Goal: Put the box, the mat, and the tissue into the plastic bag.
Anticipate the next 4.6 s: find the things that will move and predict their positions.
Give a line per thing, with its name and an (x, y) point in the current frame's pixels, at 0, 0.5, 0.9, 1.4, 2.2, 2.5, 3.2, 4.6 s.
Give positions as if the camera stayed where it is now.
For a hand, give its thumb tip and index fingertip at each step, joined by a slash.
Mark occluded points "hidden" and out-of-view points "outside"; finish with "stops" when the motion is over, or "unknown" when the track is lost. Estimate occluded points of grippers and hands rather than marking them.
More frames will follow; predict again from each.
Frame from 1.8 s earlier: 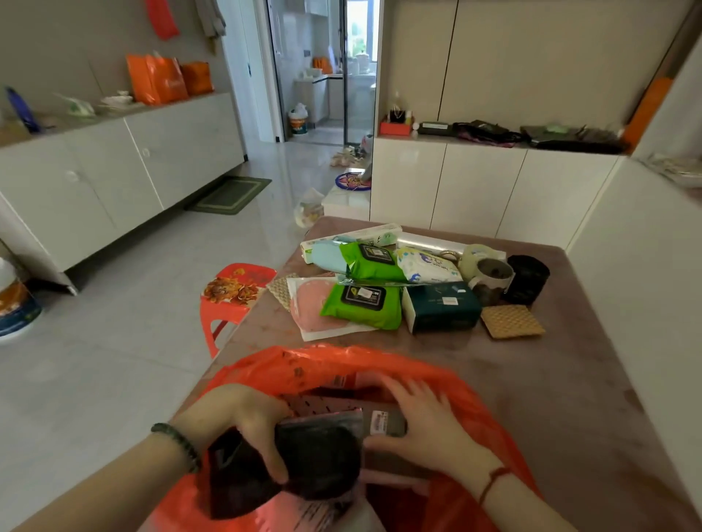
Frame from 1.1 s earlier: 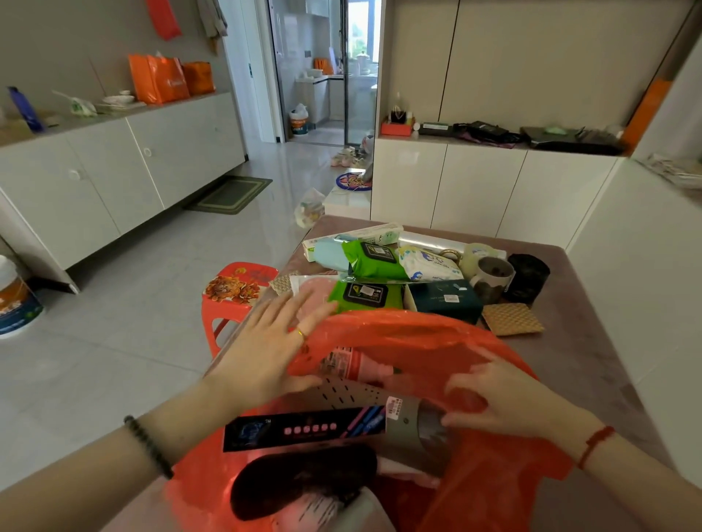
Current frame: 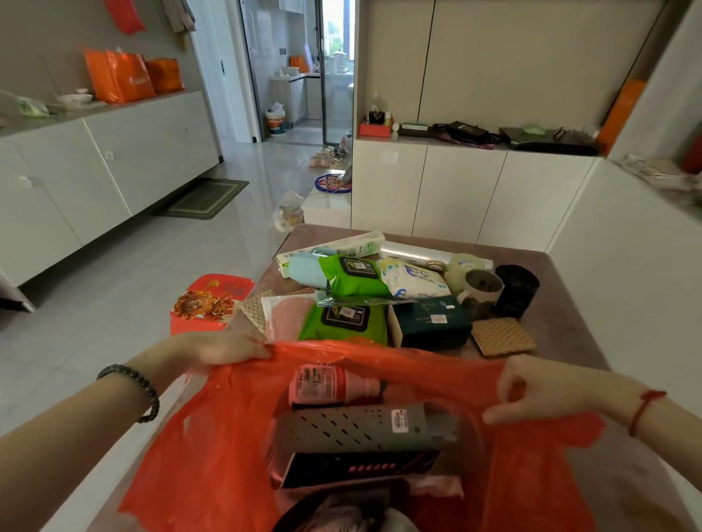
red plastic bag: (362, 439) (346, 395) (335, 401) (362, 419) (377, 410) (378, 413) (378, 413) (388, 415)
black eye mask packet: (362, 299) (350, 297) (349, 270) (372, 426) (343, 441) stops
dark green tissue box: (430, 322) (430, 322) (430, 322) (430, 322) (430, 322) (424, 316) (438, 302) (330, 389)
left hand: (274, 357)/(279, 368) (309, 317)/(302, 337) (289, 312)/(284, 335) (275, 302)/(268, 330) (385, 354)/(392, 348) (399, 337)/(406, 315) (376, 360)/(371, 322) (301, 285)/(301, 285)
right hand: (477, 415)/(520, 420) (375, 320)/(366, 285) (375, 278)/(371, 283) (409, 396)/(394, 371) (432, 389)/(423, 373) (435, 333)/(431, 288) (434, 322)/(453, 278) (526, 367)/(560, 385)

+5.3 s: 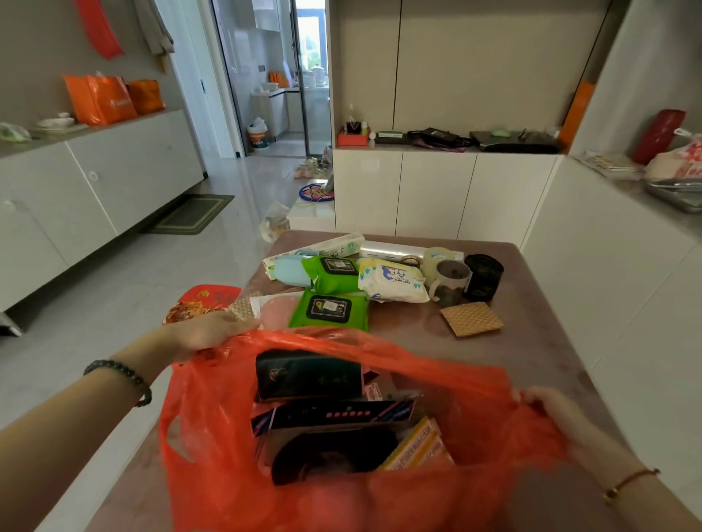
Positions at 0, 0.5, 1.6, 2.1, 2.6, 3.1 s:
red plastic bag: (356, 439) (366, 398) (366, 398) (366, 398) (366, 398) (325, 365)
tan woven mat: (471, 319) (471, 319) (494, 267) (388, 424) (360, 444) hidden
left hand: (266, 321)/(248, 356) (392, 268)/(387, 271) (472, 280)/(460, 254) (377, 431)/(379, 419) (380, 390)/(389, 372) (342, 312)/(339, 319)
right hand: (517, 406)/(517, 407) (507, 330)/(508, 331) (499, 285)/(501, 274) (413, 441)/(400, 401) (416, 416)/(411, 415) (339, 320)/(336, 280)

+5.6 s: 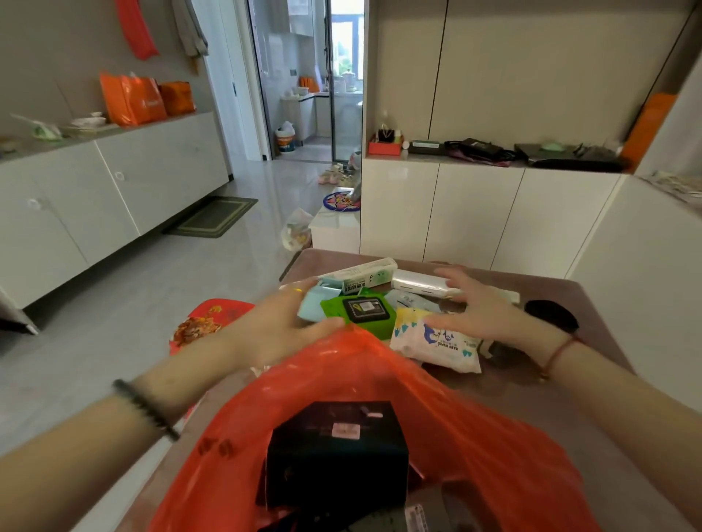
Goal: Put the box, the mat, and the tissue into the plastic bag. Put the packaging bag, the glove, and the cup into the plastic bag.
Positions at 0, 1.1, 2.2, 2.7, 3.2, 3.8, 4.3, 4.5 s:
red plastic bag: (362, 439) (362, 439) (372, 508) (352, 492) (359, 457) stops
white and yellow baby wipes pack: (437, 341) (443, 275) outside stops
left hand: (336, 318)/(341, 287) (452, 240)/(444, 240) outside/(211, 470) (149, 478)/(181, 475) (309, 329)/(304, 321) (353, 313)/(346, 321) (362, 300)/(358, 297) (353, 300)/(359, 289)
right hand: (421, 319)/(430, 267) (417, 268)/(443, 223) outside (573, 513)/(555, 526) (375, 325)/(372, 292) (351, 348)/(349, 295) (339, 336)/(344, 290) (364, 345)/(352, 265)

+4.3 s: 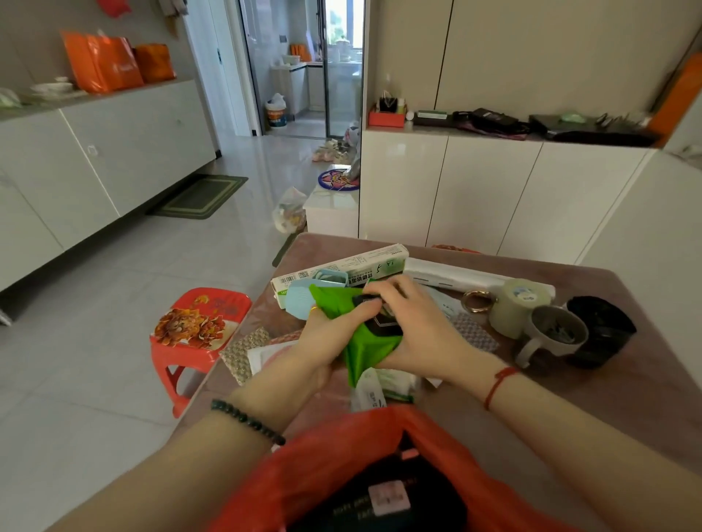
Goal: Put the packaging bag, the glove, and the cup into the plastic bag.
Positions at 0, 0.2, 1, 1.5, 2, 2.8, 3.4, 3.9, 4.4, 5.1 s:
red plastic bag: (378, 472) (378, 472) (378, 472) (378, 472) (378, 472) (378, 472) (378, 472) (378, 472) (378, 472) outside
green wet wipes pack: (362, 326) (398, 355) outside hidden hidden hidden hidden hidden outside outside
packaged round pink mat: (274, 360) (274, 360) (274, 360) (274, 360) (316, 393) (243, 327) (300, 320) (298, 296) (475, 460) outside
white printed packaging bag: (444, 305) (444, 305) (444, 305) (444, 305) (444, 305) (418, 321) (438, 294) (367, 320) (519, 510) outside
left hand: (380, 306)/(372, 299) (386, 326)/(390, 303) outside (288, 368)/(258, 356) (297, 395)/(283, 402) (228, 345)/(226, 336) (294, 333)/(301, 322) (341, 321)/(371, 327) outside outside
right hand: (353, 358)/(355, 292) (408, 405)/(382, 270) outside (370, 366)/(385, 327) (346, 382)/(350, 378) (361, 344)/(378, 313) (448, 296)/(449, 268) (313, 421)/(291, 370) outside/(573, 357) outside

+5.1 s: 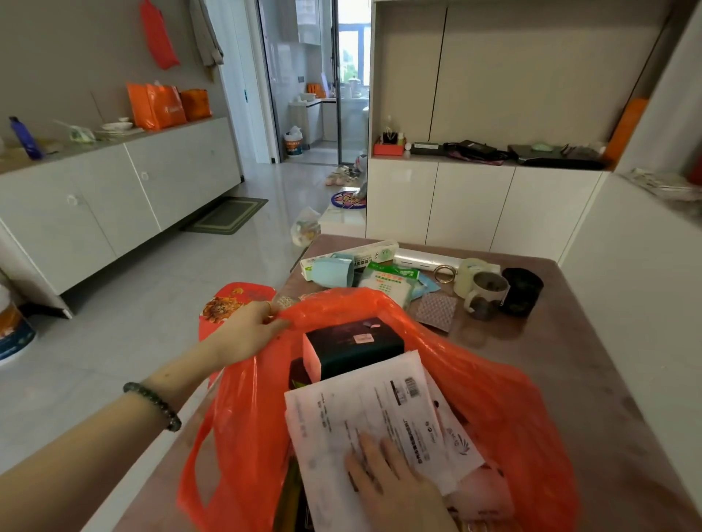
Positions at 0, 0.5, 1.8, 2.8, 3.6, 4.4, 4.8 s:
red plastic bag: (373, 417) (366, 375) (377, 371) (368, 347) stops
packaged round pink mat: (422, 422) (447, 473) stops
white printed packaging bag: (362, 439) (384, 403) stops
mauve woven scouring pad: (435, 312) (435, 312) (361, 392) hidden hidden hidden (387, 376)
green disposable glove pack: (387, 284) (387, 284) (387, 284) (387, 299) (309, 269) (316, 239) (341, 226)
blue disposable glove pack: (424, 285) (424, 285) (424, 285) (424, 285) (395, 294) (439, 236) (423, 234)
right hand: (356, 516)/(362, 448) (437, 274)/(435, 263) (384, 392)/(367, 382) (387, 304)/(391, 303) (387, 290)/(415, 294) (452, 222)/(451, 224) (462, 196)/(466, 204)

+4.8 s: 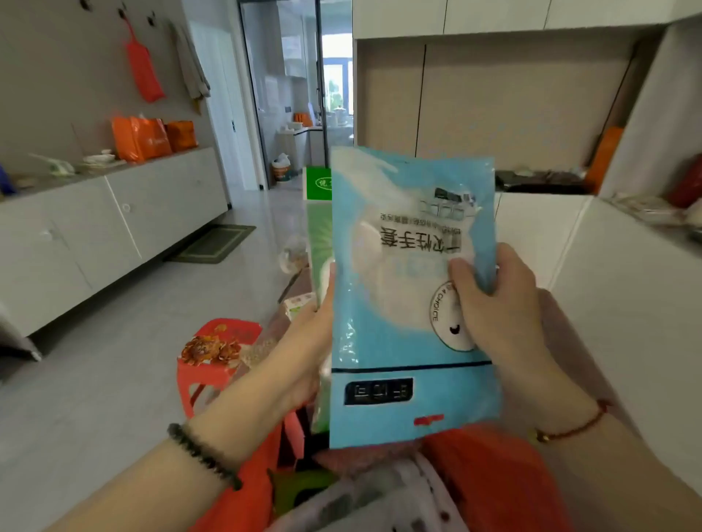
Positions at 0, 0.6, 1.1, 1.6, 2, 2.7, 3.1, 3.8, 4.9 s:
red plastic bag: (395, 483) (395, 483) outside outside outside (417, 428) (418, 422) (406, 457) (430, 417)
green disposable glove pack: (319, 285) (393, 260) (261, 448) hidden hidden hidden hidden hidden hidden
blue disposable glove pack: (412, 296) (424, 473) outside outside outside outside outside outside hidden
gray cup with handle: (485, 332) (485, 332) (485, 332) (485, 332) (485, 332) (485, 332) (476, 331) (456, 484) (490, 445)
left hand: (354, 278)/(377, 301) (416, 501)/(423, 453) (226, 496)/(214, 480) (209, 432)/(210, 456) (221, 402)/(209, 426) (380, 376)/(367, 310) (422, 411)/(426, 366) (407, 334)/(398, 347) (429, 375)/(434, 373)
right hand: (455, 254)/(460, 263) (453, 441)/(436, 399) outside outside/(386, 501) (644, 467)/(635, 480) (487, 333)/(504, 299) (458, 332)/(476, 305) (442, 531)/(426, 446) (529, 326)/(534, 310)

